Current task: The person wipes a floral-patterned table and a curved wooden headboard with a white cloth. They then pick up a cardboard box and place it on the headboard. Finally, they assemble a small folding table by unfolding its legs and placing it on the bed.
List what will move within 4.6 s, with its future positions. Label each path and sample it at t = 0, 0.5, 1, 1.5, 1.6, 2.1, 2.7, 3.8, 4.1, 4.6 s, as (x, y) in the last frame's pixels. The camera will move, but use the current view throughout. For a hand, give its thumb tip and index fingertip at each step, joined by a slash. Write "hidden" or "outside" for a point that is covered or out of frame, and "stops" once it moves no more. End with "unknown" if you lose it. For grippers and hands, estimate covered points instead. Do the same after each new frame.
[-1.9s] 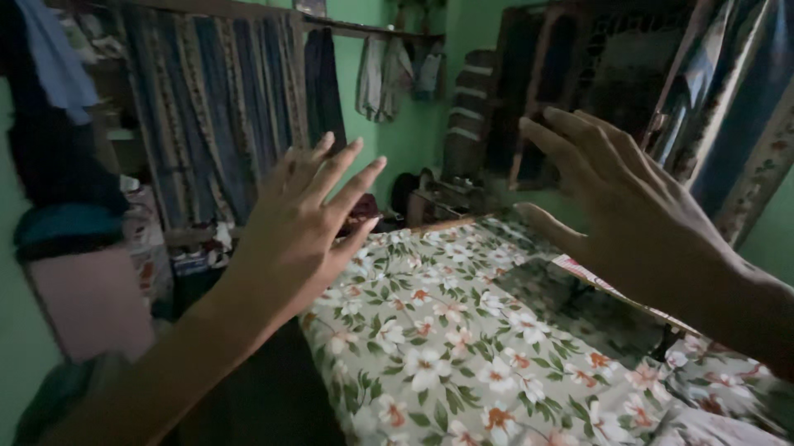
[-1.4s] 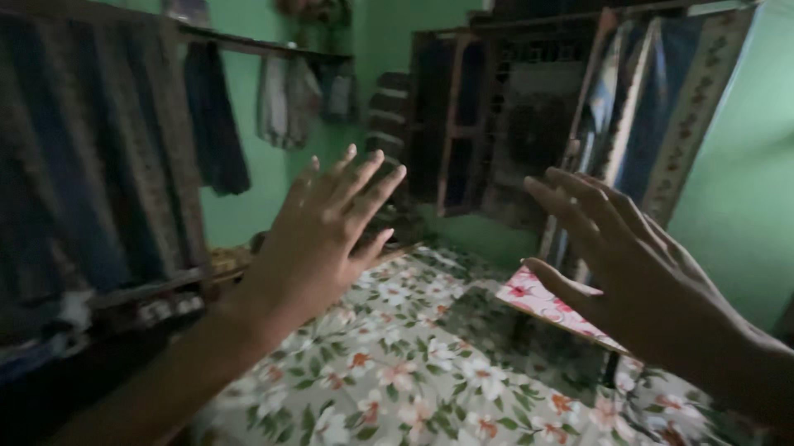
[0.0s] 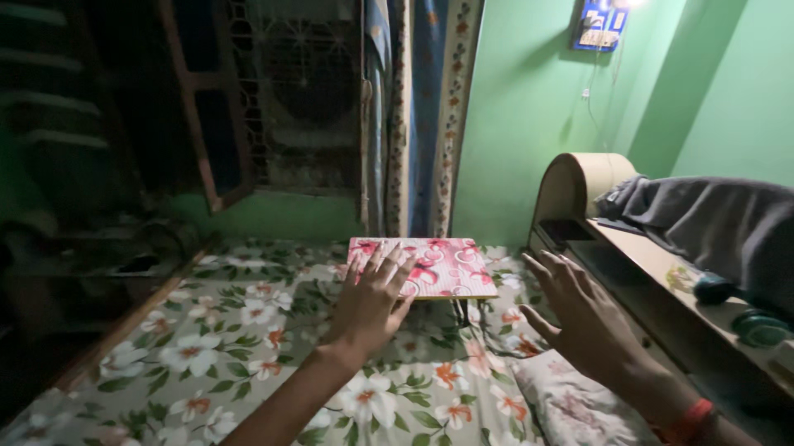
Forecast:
pink floral folding table: (422, 268) (422, 268) (422, 268) (422, 268) (422, 268) (422, 268) (422, 276) (424, 292) (422, 308) (423, 333)
left hand: (412, 295)/(412, 254) (412, 287)/(416, 246) (403, 289)/(407, 244) (381, 284)/(385, 239) (382, 280)/(385, 237) (378, 273)/(379, 248) (379, 320)/(387, 294) (368, 329)/(392, 305) (359, 346)/(386, 320) (350, 381)/(383, 348)
right hand: (524, 311)/(531, 255) (507, 316)/(521, 257) (503, 315)/(520, 260) (496, 318)/(507, 265) (485, 314)/(494, 265) (430, 277)/(432, 250) (442, 308)/(430, 290) (451, 319)/(434, 299) (449, 338)/(431, 314) (458, 368)/(433, 341)

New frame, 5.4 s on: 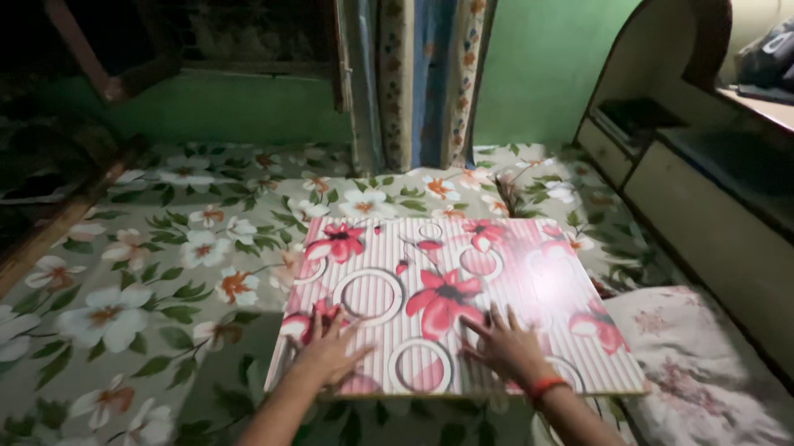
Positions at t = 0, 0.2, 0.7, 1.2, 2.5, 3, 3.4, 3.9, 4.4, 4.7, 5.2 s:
pink floral folding table: (447, 299) (447, 300) (447, 309) (436, 307) (314, 297) (298, 279) (270, 273) (238, 282) (248, 395) outside outside
left hand: (367, 371)/(363, 313) (358, 317)/(334, 288) (313, 281)/(282, 289) (304, 286)/(282, 267) (412, 218)/(401, 204) (394, 189)/(385, 187) (271, 158)/(271, 164) (245, 154)/(245, 161) (155, 264)/(149, 258) (171, 281)/(139, 250) (202, 383)/(174, 342)
right hand: (468, 358)/(462, 318) (488, 356)/(476, 320) (555, 296)/(582, 279) (578, 270)/(600, 303) (420, 219)/(419, 203) (390, 215)/(394, 182) (371, 252)/(386, 237) (374, 249)/(389, 270) (221, 230)/(244, 240) (205, 243)/(242, 225) (320, 359)/(326, 310)

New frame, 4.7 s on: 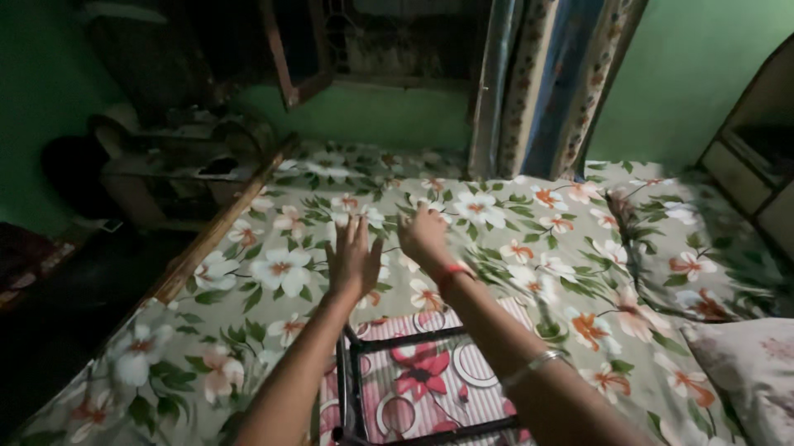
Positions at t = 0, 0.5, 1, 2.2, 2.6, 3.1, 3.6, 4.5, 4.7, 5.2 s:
pink floral folding table: (428, 384) (428, 384) (436, 393) (438, 430) (457, 428) (468, 413) (470, 407) outside outside (469, 444)
left hand: (381, 240)/(360, 216) (395, 315)/(377, 283) (368, 374)/(346, 341) (355, 367)/(342, 351) (356, 371)/(342, 354) (478, 338)/(498, 323) (490, 341)/(495, 330) (523, 392)/(523, 388) (511, 401)/(514, 400) (443, 404)/(463, 382)
right hand: (401, 217)/(422, 207) (473, 315)/(478, 280) (505, 356)/(493, 334) (495, 359)/(486, 347) (489, 347)/(484, 337) (494, 346)/(494, 341) (497, 346)/(495, 340) (524, 411)/(513, 419) (512, 419)/(508, 413) (434, 430)/(454, 404)

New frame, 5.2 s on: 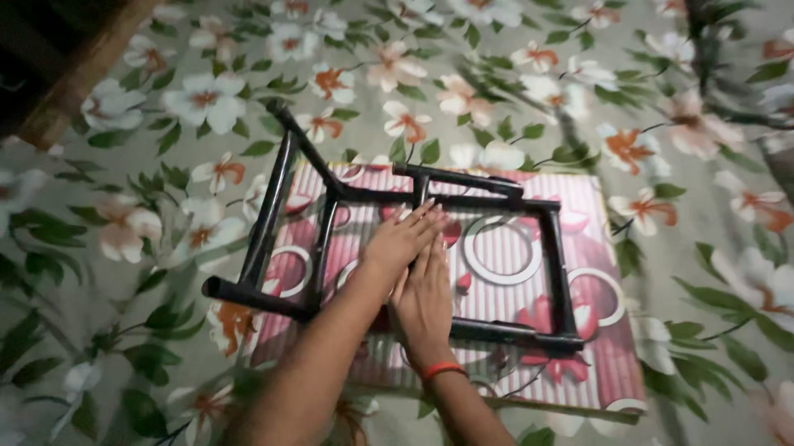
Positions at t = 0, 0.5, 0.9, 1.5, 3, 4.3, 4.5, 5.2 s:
pink floral folding table: (447, 275) (444, 275) (444, 276) (432, 275) (546, 315) (491, 327) (460, 322) (456, 294)
left hand: (422, 243)/(448, 215) (420, 257)/(439, 227) (394, 252)/(416, 221) (297, 171)/(306, 116) (377, 261)/(372, 209) (436, 294)/(410, 324) (416, 317)/(398, 352) (462, 350)/(448, 367)
right hand: (404, 267)/(432, 236) (391, 283)/(424, 252) (388, 271)/(409, 236) (208, 301)/(203, 273) outside (554, 408)/(522, 439) (567, 385)/(544, 422) (512, 366)/(520, 369)

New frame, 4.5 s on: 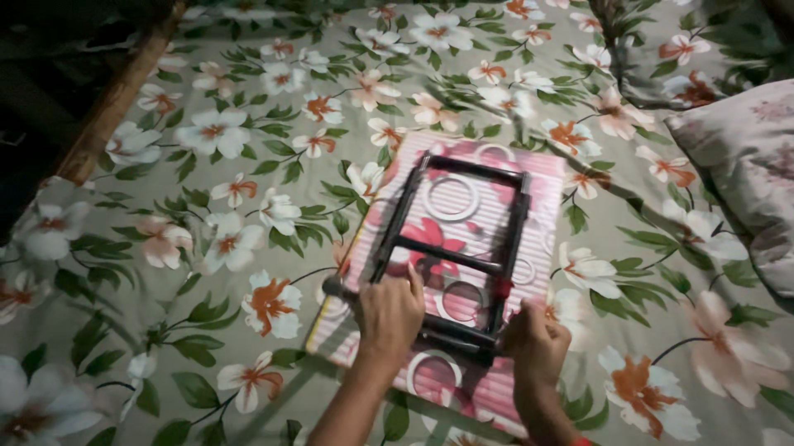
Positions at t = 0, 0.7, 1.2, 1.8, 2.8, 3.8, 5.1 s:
pink floral folding table: (449, 270) (444, 249) (441, 241) (438, 240) (438, 232) (440, 238) (440, 248)
left hand: (417, 267)/(406, 298) (453, 288)/(445, 305) (435, 207)/(427, 234) (423, 174)/(417, 199) (417, 172)/(412, 193) (428, 180)/(415, 172) (380, 215)/(370, 235)
right hand: (532, 306)/(519, 333) (489, 292)/(495, 295) (462, 213)/(475, 226) (451, 179)/(463, 193) (443, 171)/(453, 189) (435, 189)/(441, 175) (493, 208)/(504, 232)

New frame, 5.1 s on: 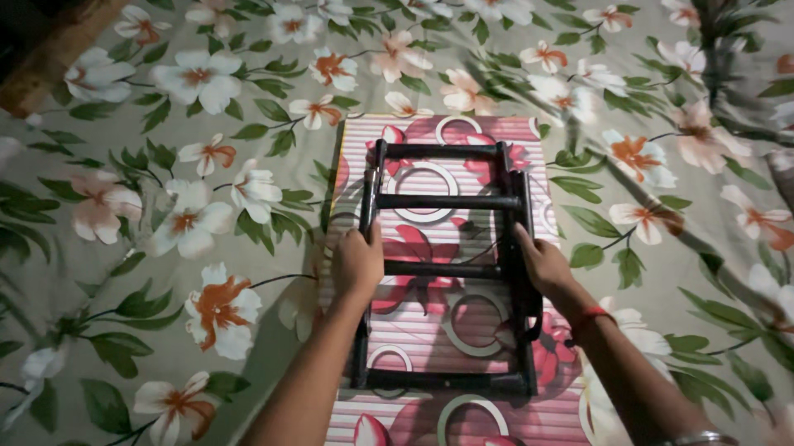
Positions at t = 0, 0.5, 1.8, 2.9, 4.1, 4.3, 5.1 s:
pink floral folding table: (447, 270) (449, 278) (458, 285) (455, 268) (451, 278) (451, 294) (447, 315)
left hand: (380, 220)/(365, 239) (377, 209)/(367, 244) (383, 236)/(376, 273) (457, 275)/(428, 206) (417, 319)/(439, 217) (420, 335)/(442, 234) (422, 364)/(439, 257)
right hand: (520, 232)/(528, 262) (516, 234)/(526, 253) (522, 243)/(534, 271) (470, 270)/(503, 204) (493, 315)/(469, 215) (499, 335)/(473, 231) (491, 362)/(464, 252)

